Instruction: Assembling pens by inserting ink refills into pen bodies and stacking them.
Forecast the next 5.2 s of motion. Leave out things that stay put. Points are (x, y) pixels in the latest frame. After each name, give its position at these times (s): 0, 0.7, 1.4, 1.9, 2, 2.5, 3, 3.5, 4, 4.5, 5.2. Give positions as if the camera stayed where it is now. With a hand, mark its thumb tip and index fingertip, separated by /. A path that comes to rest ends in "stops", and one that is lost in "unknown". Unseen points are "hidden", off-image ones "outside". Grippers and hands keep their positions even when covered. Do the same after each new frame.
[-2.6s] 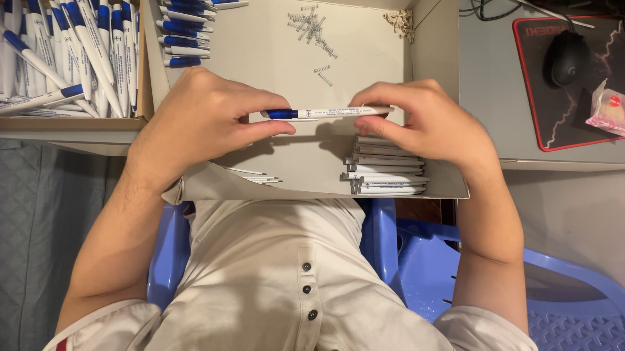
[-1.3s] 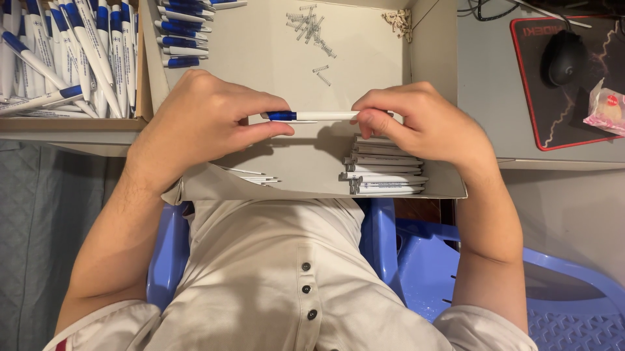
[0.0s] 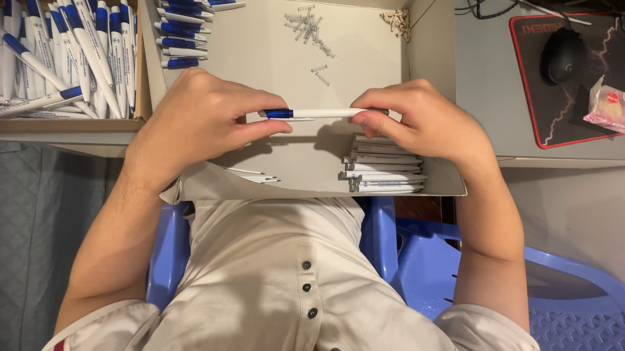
white pen with blue top: (325, 113) (324, 114) (324, 114) (323, 116) (323, 116) (324, 114) (323, 118) (322, 116) (322, 115) (320, 107) (271, 86)
left hand: (286, 124)/(278, 113) (286, 124)/(278, 113) (285, 122)/(278, 113) (286, 123)/(279, 113) (286, 123)/(279, 115) (286, 121)/(277, 115) (285, 121)/(280, 114) (285, 120)/(278, 112) (286, 121)/(277, 113) (284, 118)/(277, 105) (244, 83)/(237, 69)
right hand: (358, 115)/(356, 125) (356, 122)/(358, 114) (357, 116)/(359, 130) (357, 117)/(367, 135) (355, 125)/(350, 121) (357, 119)/(349, 123) (354, 125)/(343, 115) (353, 138)/(351, 116) (352, 137)/(355, 118) (355, 131)/(352, 120) (359, 127)/(349, 131)

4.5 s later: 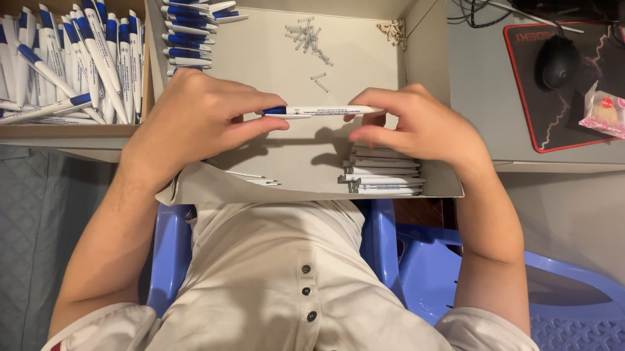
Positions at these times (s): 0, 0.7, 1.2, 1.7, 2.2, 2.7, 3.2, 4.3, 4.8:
white pen with blue top: (319, 111) (271, 91) (148, 74) (49, 61) stops
thin white ink refill: hidden hidden hidden hidden hidden (232, 171) (270, 114) (254, 83) (255, 88)
small metal spring: (321, 87) (321, 87) (321, 87) (321, 87) (321, 87) (321, 87) hidden hidden (303, 80)
left hand: (284, 122)/(278, 110) (247, 89)/(240, 75) unknown
right hand: (354, 135)/(351, 124) (358, 131)/(347, 135) (358, 122)/(355, 130) (297, 140)/(296, 130) (271, 177)/(271, 166) (277, 170)/(281, 169) (312, 127)/(317, 120) (329, 94)/(341, 94) (320, 88)/(318, 78)

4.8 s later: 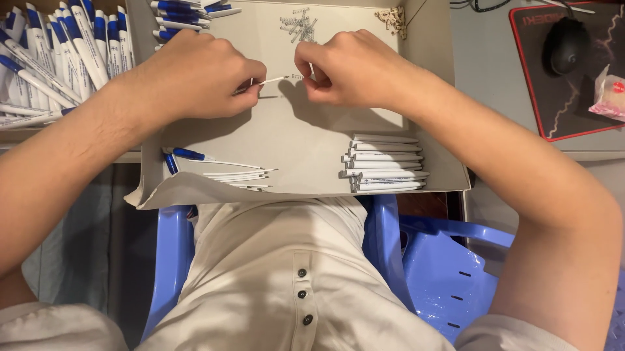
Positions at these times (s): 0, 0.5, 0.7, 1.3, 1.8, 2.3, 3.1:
thin white ink refill: (249, 86) (249, 87) (250, 89) (255, 87) (258, 85) (260, 86) (265, 82)
left hand: (246, 84)/(235, 94) (250, 84)/(236, 97) (249, 85)/(240, 96) (255, 81)/(250, 93) (252, 79)/(241, 96) (255, 81)/(240, 98) (262, 81)/(263, 84)
right hand: (316, 84)/(314, 74) (316, 86)/(314, 78) (317, 84)/(314, 78) (322, 84)/(319, 75) (320, 85)/(317, 77) (321, 88)/(319, 78) (304, 82)/(299, 58)

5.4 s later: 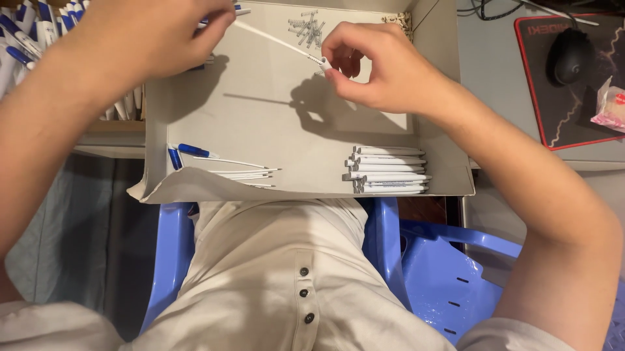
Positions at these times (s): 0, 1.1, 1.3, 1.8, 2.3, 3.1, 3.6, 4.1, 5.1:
thin white ink refill: (273, 39) (336, 27) (362, 33) hidden hidden hidden hidden hidden hidden
white pen barrel: (332, 76) (312, 88) (312, 89) (316, 92) (316, 91) (317, 93) (320, 95) (320, 93) (315, 90)
blue pen top with white clip: hidden (221, 72) (240, 70) (265, 73) (278, 86) (274, 97) (277, 102) (275, 103) (269, 97)
left hand: (216, 15)/(192, 34) (215, 72)/(214, 67) (239, 80)/(242, 66) (256, 82)/(268, 72) (268, 93)/(283, 79) (265, 105)/(319, 83) (267, 108)/(327, 89) (263, 109)/(324, 87) (258, 105)/(322, 80)
right hand: (333, 74)/(335, 68) (327, 79)/(327, 68) (325, 81)/(327, 72) (327, 84)/(324, 73) (328, 85)/(323, 75) (413, 13)/(421, 22) (396, 22)/(409, 22) (381, 13)/(381, 10) (340, 69)/(331, 75)

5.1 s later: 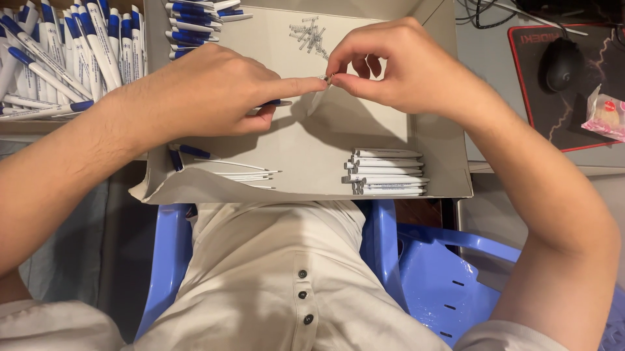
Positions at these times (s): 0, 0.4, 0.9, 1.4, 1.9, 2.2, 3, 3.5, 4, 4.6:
white pen barrel: (317, 97) (316, 98) (313, 98) (313, 100) (313, 101) (313, 103) (317, 82) (320, 78) (324, 90) (334, 110)
blue pen top with white clip: (271, 102) (270, 96) (297, 69) (319, 72) (319, 75) (318, 74) (274, 62) (270, 75) (262, 92) (265, 115)
left hand: (260, 110)/(323, 86) (268, 106)/(294, 77) (300, 75)/(313, 71) (325, 76)/(334, 72) (322, 79)/(332, 78) (319, 84)/(324, 78) (283, 80)/(279, 55) (292, 82)/(286, 88) (252, 104)/(291, 71) (258, 128)/(266, 112)
right hand: (341, 77)/(332, 82) (327, 82)/(325, 82) (323, 85)/(320, 81) (322, 90)/(322, 84) (321, 96)/(322, 89) (323, 99)/(320, 93) (320, 89)/(321, 84) (319, 88)/(314, 77) (368, 92)/(358, 85) (383, 109)/(382, 103)

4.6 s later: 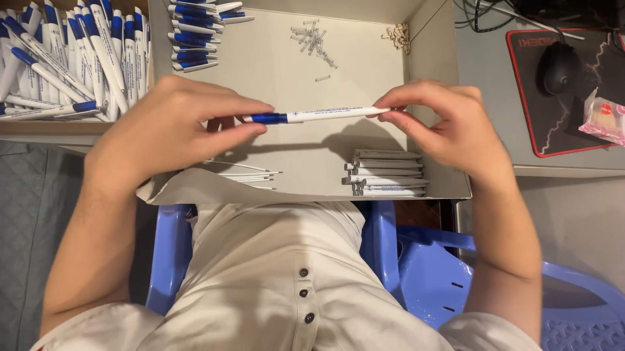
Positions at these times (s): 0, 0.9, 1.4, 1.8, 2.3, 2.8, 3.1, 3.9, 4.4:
blue pen top with white clip: (268, 118) (282, 115) (279, 117) (280, 121) (278, 119) (278, 119) (279, 123) (278, 123) (279, 118)
left hand: (260, 130)/(269, 115) (265, 118)/(277, 119) (267, 123)/(274, 120) (268, 126)/(274, 120) (265, 125)/(273, 118) (268, 126)/(272, 121) (269, 128)/(277, 121) (275, 128)/(277, 125) (276, 123)/(280, 124)
right hand: (384, 113)/(383, 106) (384, 102)/(382, 89) (379, 109)/(378, 108) (381, 111)/(375, 112) (380, 117)/(378, 117) (378, 121)/(372, 112) (376, 120)/(371, 121) (373, 126)/(364, 124) (370, 135)/(364, 118)

